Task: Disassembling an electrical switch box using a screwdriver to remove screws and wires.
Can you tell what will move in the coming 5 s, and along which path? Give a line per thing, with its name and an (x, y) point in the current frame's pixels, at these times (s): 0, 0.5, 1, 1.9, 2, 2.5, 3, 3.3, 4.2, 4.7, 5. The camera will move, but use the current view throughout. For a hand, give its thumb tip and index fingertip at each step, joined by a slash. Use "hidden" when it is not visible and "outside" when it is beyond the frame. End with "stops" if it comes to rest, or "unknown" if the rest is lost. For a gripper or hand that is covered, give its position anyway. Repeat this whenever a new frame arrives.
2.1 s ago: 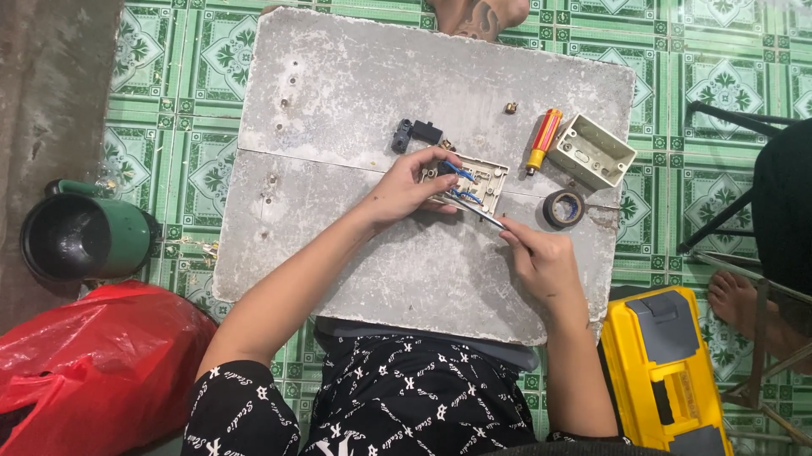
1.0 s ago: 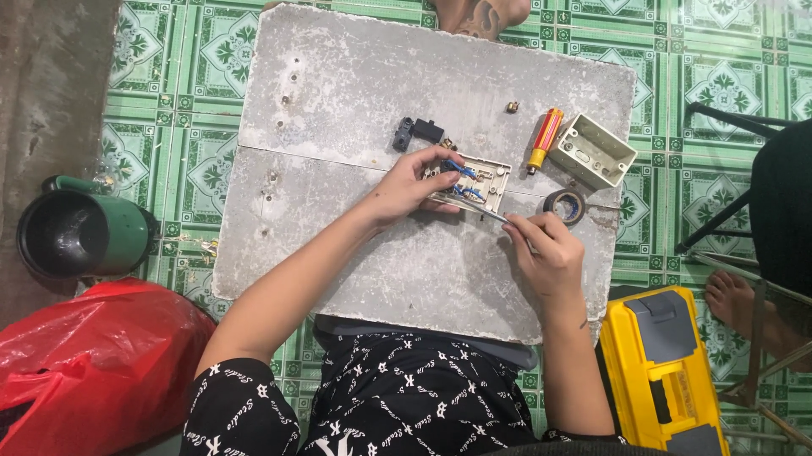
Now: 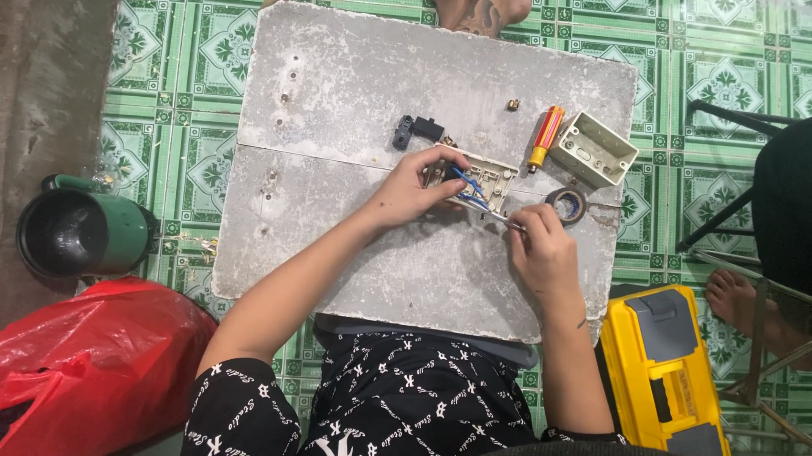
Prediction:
cream switch plate with blue wires: (476, 179) (473, 166) (472, 160) (467, 159) (465, 155) (448, 136) (447, 138) (449, 141) (453, 146) stops
metal screwdriver shaft: (505, 220) (531, 204) (533, 206) (543, 204) (546, 201) (539, 202) (536, 194) (534, 194) (529, 199) stops
left hand: (465, 186)/(469, 164) (459, 188)/(461, 168) (459, 177)/(460, 161) (457, 180)/(461, 165) (459, 177)/(460, 163) (439, 154)/(441, 133) (441, 151)/(440, 132) (440, 148)/(439, 131) (442, 150)/(442, 134) stops
right hand: (513, 224)/(510, 221) (546, 217)/(544, 221) (539, 211)/(544, 211) (546, 210)/(548, 209) (547, 211)/(549, 207) (545, 212)/(543, 204) (534, 215)/(537, 206) (519, 222)/(516, 214) (510, 235)/(506, 231) (514, 222)/(513, 219) (492, 226)/(491, 216)

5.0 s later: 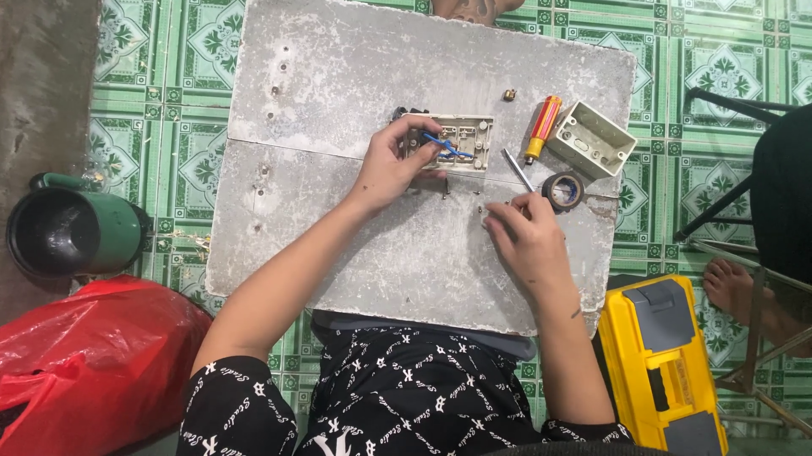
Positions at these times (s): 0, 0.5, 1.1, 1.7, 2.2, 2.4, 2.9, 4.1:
small dark screw: (480, 209) (480, 209) (469, 213) (477, 195) (445, 169) (444, 167) (442, 166) hidden
left hand: (440, 147)/(440, 129) (439, 147)/(441, 128) (441, 148)/(444, 130) (440, 145)/(443, 131) (440, 141)/(444, 128) (443, 145)/(446, 131) (444, 146)/(447, 131) (428, 132)/(432, 125)
right hand: (490, 219)/(489, 208) (473, 221)/(482, 210) (473, 215)/(472, 211) (481, 193)/(478, 193) (451, 174)/(452, 176) (451, 173)/(460, 187) (448, 170)/(455, 185) (524, 191)/(527, 187)

